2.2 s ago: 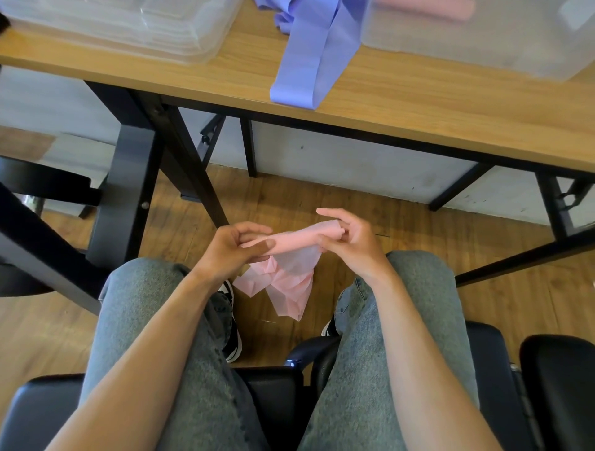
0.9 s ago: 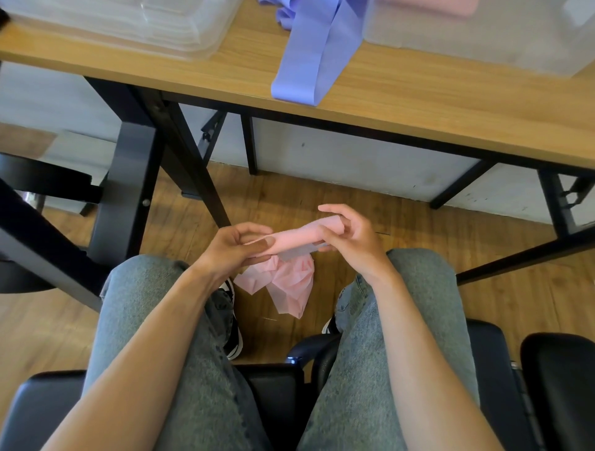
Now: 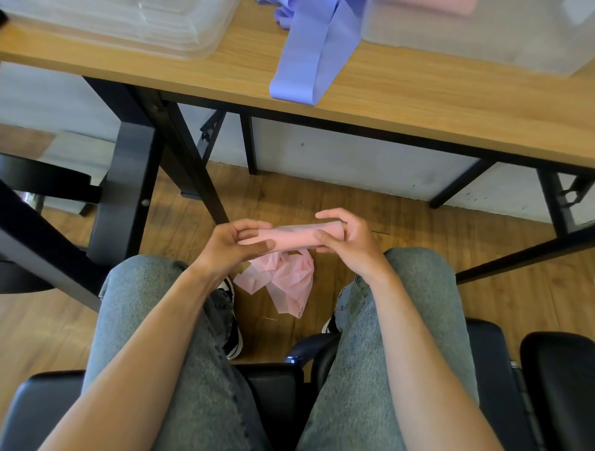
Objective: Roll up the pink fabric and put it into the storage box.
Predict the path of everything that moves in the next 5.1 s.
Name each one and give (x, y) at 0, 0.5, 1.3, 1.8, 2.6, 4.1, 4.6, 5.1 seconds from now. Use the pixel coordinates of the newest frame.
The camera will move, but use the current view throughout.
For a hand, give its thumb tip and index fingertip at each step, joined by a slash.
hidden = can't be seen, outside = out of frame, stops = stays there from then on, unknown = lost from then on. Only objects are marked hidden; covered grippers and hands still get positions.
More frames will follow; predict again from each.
pink fabric strip: (293, 237) (297, 237) (298, 236) (299, 238) (299, 234) (316, 245) (313, 238) (305, 236)
left hand: (271, 244)/(272, 229) (273, 243)/(279, 235) (275, 251)/(277, 235) (279, 253)/(282, 247) (275, 243)/(278, 235) (304, 260)/(314, 266) (284, 244)/(319, 259) (284, 235)/(313, 247)
right hand: (315, 234)/(317, 215) (314, 234)/(318, 211) (317, 232)/(323, 204) (317, 234)/(319, 208) (317, 230)/(322, 204) (308, 216)/(311, 233) (289, 220)/(297, 236) (276, 235)/(289, 234)

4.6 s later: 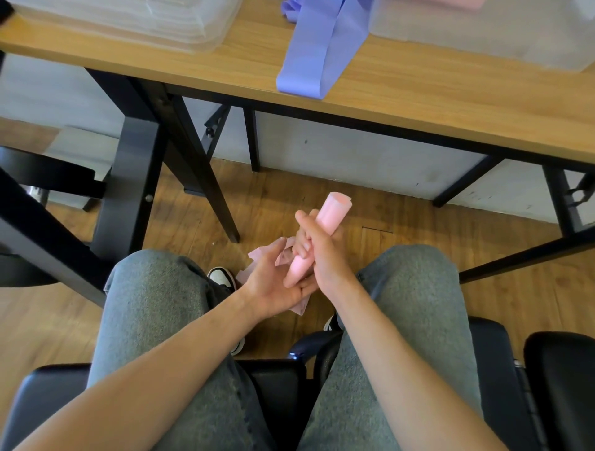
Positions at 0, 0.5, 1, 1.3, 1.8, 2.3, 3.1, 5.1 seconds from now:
pink fabric strip: (318, 234) (310, 232) (304, 224) (314, 179) outside outside outside (441, 0)
left hand: (288, 240)/(323, 256) (289, 231)/(317, 243) (299, 173)/(315, 181) (308, 104)/(321, 136) outside outside outside (286, 262)/(285, 247)
right hand: (294, 215)/(302, 232) (280, 231)/(294, 230) (281, 230)/(284, 239) (286, 183)/(288, 189) outside outside outside (299, 261)/(304, 266)

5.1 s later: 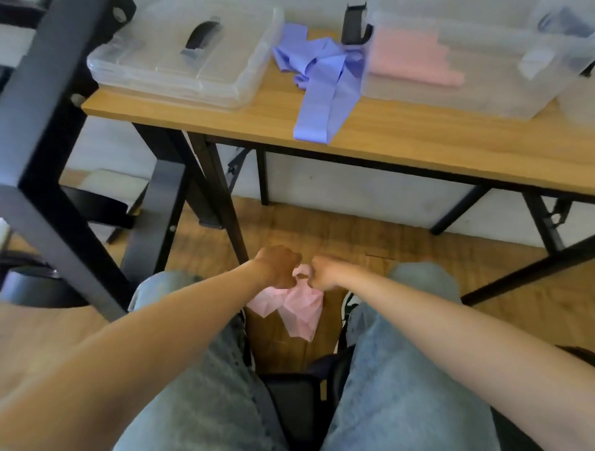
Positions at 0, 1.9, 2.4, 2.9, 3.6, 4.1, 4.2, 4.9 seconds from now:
pink fabric strip: (293, 303) (293, 303) (293, 303) (285, 282) (284, 252) (280, 236) (278, 236) (283, 243)

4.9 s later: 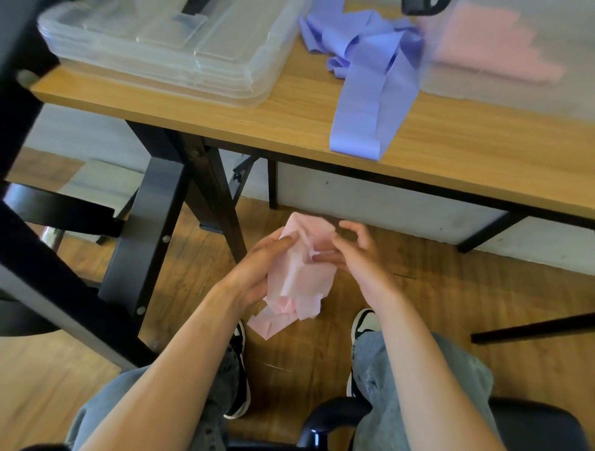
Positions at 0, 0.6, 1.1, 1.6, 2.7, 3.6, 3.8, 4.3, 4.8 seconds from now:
pink fabric strip: (297, 274) (300, 268) (311, 270) (317, 265) (317, 263) (310, 264) (311, 265) (307, 271) (310, 267)
left hand: (304, 237)/(312, 236) (305, 233)/(307, 234) (293, 240)/(289, 224) (302, 245)/(308, 234) (294, 231)/(294, 232) (290, 228)/(291, 231) (295, 238)/(292, 227) (289, 240)/(288, 225) (291, 245)/(292, 242)
right hand: (328, 234)/(335, 224) (321, 239)/(320, 237) (339, 237)/(343, 229) (355, 229)/(358, 220) (370, 226)/(371, 225) (370, 220)/(366, 229) (365, 228)/(369, 216) (358, 244)/(355, 242) (360, 234)/(360, 232)

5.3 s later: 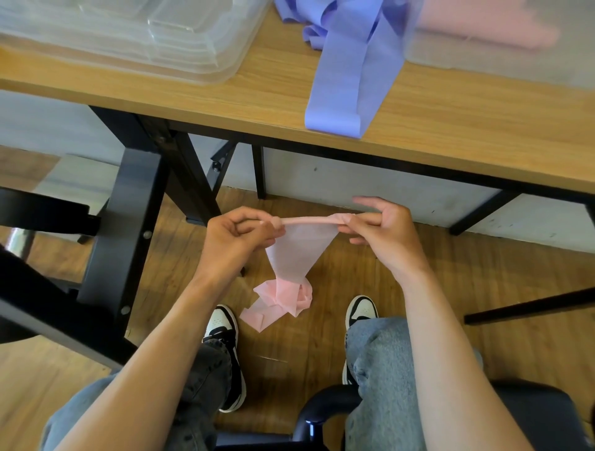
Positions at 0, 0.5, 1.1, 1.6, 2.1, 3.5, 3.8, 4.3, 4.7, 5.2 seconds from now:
pink fabric strip: (297, 253) (296, 259) (299, 257) (299, 257) (299, 258) (320, 256) (336, 225) (335, 97) outside outside
left hand: (278, 222)/(277, 220) (274, 233)/(275, 222) (269, 222)/(271, 221) (273, 232)/(275, 231) (270, 227)/(266, 208) (258, 198)/(253, 190) (259, 98)/(252, 82) outside outside outside
right hand: (345, 216)/(350, 198) (346, 230)/(345, 228) (347, 217)/(348, 205) (347, 221)/(347, 220) (347, 218)/(348, 198) (398, 189)/(392, 187) (477, 86)/(471, 99) outside outside outside

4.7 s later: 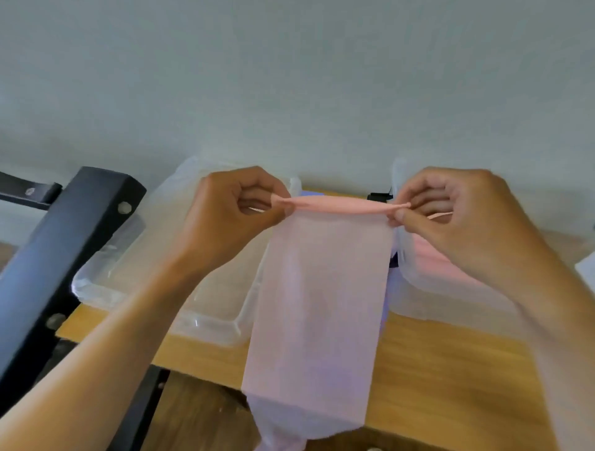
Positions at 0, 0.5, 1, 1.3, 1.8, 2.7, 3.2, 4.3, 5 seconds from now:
pink fabric strip: (321, 307) (332, 194) (351, 285) (367, 384) outside outside outside outside outside
left hand: (284, 209)/(281, 201) (311, 54)/(311, 57) (340, 25)/outside (347, 97)/(340, 98) (310, 262)/(292, 214) (280, 411)/(273, 374) outside outside outside
right hand: (398, 214)/(396, 209) (427, 78)/(432, 72) (534, 65)/(530, 36) (592, 122)/outside (487, 266)/(483, 226) (408, 400)/(411, 361) outside outside outside

